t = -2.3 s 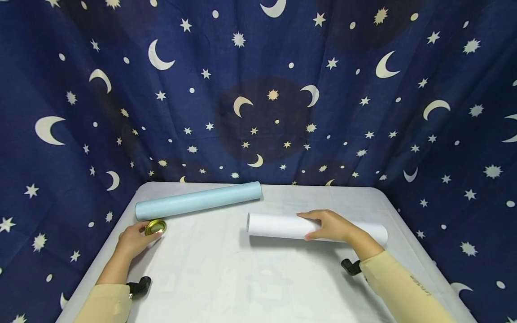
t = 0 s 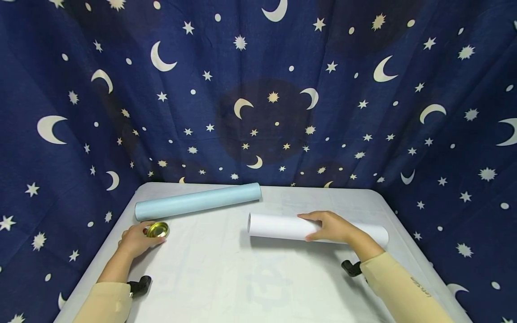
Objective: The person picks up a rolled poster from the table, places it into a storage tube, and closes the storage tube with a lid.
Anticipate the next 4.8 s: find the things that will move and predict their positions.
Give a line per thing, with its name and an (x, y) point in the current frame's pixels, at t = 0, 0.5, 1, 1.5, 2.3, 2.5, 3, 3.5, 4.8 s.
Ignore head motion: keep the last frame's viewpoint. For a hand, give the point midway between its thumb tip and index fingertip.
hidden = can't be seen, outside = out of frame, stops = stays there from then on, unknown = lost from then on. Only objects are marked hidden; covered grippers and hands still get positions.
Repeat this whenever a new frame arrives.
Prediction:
gold metal lid: (158, 231) (165, 228) (176, 224) (188, 220) (207, 217) (212, 219) (225, 221) (233, 223) (241, 225)
left hand: (165, 232) (172, 230) (186, 227) (197, 222) (216, 219) (221, 220) (233, 223) (241, 225) (250, 228)

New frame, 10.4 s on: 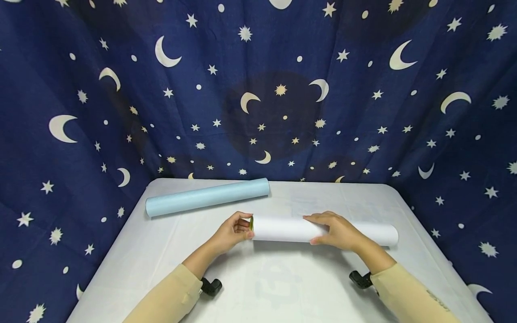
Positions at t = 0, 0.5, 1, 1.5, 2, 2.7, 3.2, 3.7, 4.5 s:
gold metal lid: (251, 224) (253, 221) (254, 222) (253, 221) (256, 224) (259, 221) (267, 210) (273, 200) (274, 192)
white storage tube: (325, 231) (327, 229) (328, 230) (327, 230) (329, 230) (334, 220) (340, 211) (342, 204) (339, 199)
left hand: (262, 225) (264, 223) (264, 223) (264, 222) (266, 224) (253, 223) (238, 218) (226, 217) (208, 218)
right hand: (317, 231) (319, 230) (319, 230) (319, 230) (321, 231) (325, 223) (331, 213) (333, 204) (331, 197)

